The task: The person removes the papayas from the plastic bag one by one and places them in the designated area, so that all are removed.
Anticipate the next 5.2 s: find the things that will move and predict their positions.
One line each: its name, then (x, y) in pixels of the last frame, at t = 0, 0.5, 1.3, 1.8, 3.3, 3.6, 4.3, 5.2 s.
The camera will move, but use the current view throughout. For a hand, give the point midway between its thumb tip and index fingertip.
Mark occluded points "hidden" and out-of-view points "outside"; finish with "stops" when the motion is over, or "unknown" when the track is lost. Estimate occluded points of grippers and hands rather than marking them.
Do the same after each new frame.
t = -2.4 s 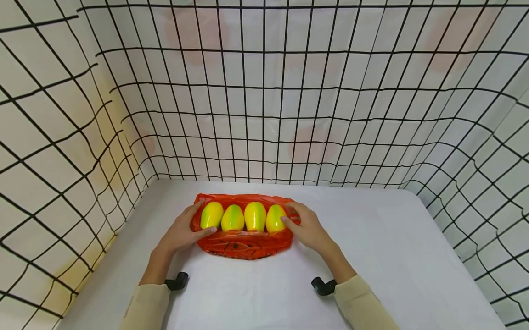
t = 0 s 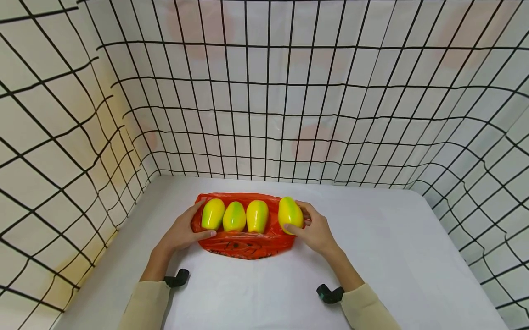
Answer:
yellow-green papaya: (290, 215) (301, 212) (320, 216) (323, 220) (315, 227) (316, 226) stops
right hand: (292, 213) (304, 210) (323, 213) (327, 218) (320, 225) (321, 225) (325, 224) (341, 209)

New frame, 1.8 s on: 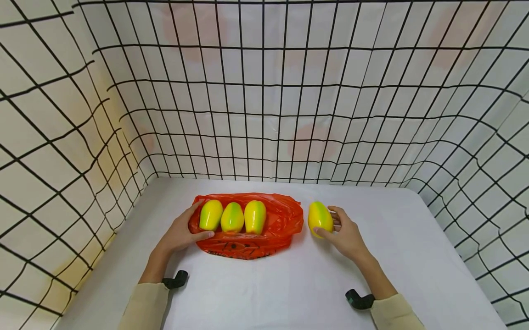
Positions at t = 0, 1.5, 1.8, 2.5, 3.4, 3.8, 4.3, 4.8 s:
right hand: (324, 216) (317, 224) (318, 224) (322, 223) (338, 208) (332, 204) (319, 202) (307, 202)

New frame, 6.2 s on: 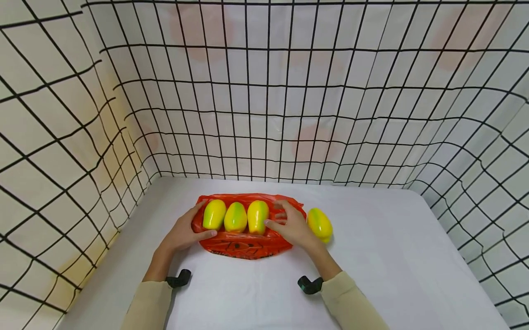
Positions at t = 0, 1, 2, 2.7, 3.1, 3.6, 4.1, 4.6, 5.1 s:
yellow-green papaya: (258, 217) (258, 216) (264, 216) (278, 215) (291, 212) (308, 210) (328, 210) (342, 213) (346, 219)
right hand: (273, 211) (261, 210) (267, 209) (281, 207) (293, 205) (312, 203) (331, 203) (346, 206) (350, 210)

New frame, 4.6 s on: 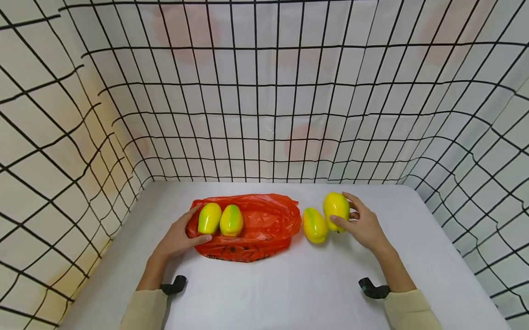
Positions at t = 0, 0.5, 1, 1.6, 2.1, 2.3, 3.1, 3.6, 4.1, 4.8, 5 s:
yellow-green papaya: (336, 212) (341, 217) (338, 223) stops
right hand: (340, 204) (344, 208) (340, 214) (339, 216) (339, 216) (339, 215) (345, 206) (333, 199) (315, 199) (284, 202) (277, 203)

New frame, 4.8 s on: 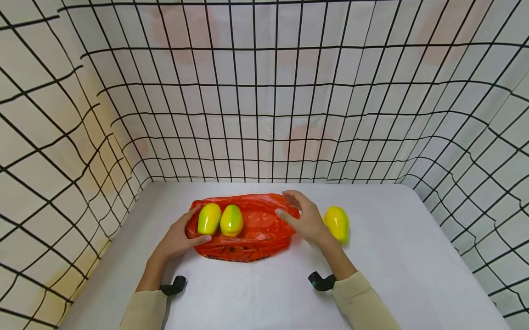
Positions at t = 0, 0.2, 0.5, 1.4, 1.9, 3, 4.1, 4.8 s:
greener yellow papaya: (231, 221) (231, 221) (231, 221) (231, 221) (232, 220) (233, 218) (250, 214) (277, 208)
right hand: (283, 202) (277, 203) (269, 207) (248, 213) (238, 216) (235, 217) (253, 212) (279, 207)

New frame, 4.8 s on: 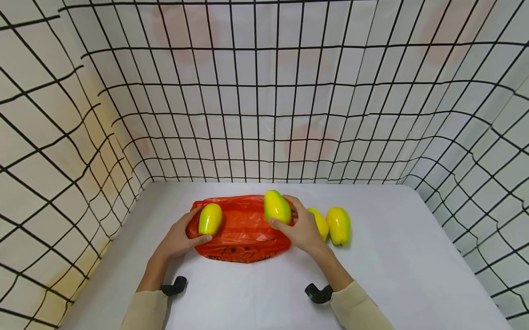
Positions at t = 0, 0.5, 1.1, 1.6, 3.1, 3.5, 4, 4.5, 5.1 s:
greener yellow papaya: (278, 208) (303, 204) (331, 206) (355, 209) (365, 227) stops
right hand: (280, 207) (307, 203) (335, 203) (359, 207) (368, 224) (367, 226) (367, 226) (372, 222) (377, 209)

